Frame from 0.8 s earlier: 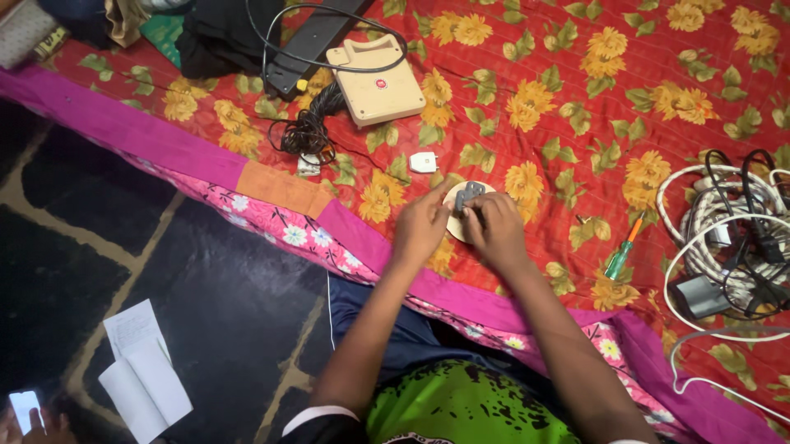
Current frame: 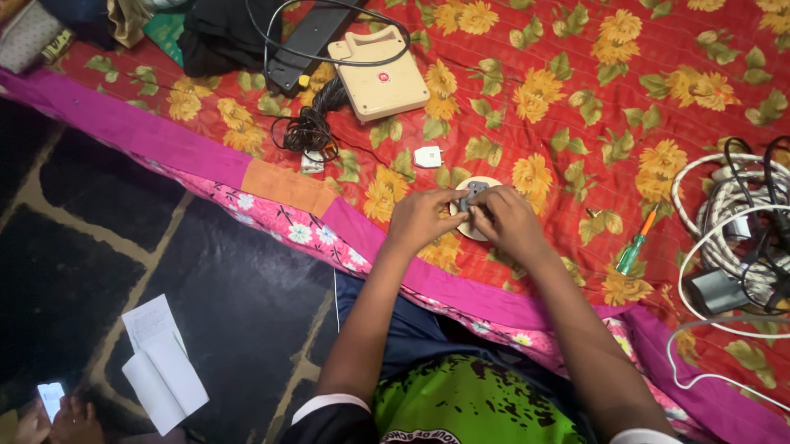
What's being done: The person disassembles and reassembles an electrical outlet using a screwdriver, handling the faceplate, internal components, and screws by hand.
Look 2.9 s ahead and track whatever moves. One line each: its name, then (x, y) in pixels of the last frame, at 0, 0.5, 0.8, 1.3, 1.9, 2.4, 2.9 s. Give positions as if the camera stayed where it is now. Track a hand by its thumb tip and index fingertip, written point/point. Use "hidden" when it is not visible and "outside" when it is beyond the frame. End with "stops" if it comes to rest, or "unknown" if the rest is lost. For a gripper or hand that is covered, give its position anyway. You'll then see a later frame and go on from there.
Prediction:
left hand: (467, 217)/(464, 193) (468, 226)/(460, 203) (473, 229)/(466, 202) (470, 218)/(465, 210) (468, 215)/(465, 206) (466, 213)/(463, 204) (461, 206)/(458, 199)
right hand: (474, 213)/(479, 203) (472, 220)/(478, 209) (479, 215)/(482, 206) (491, 214)/(489, 189) (510, 220)/(506, 196) (508, 220)/(502, 194) (496, 214)/(500, 192)

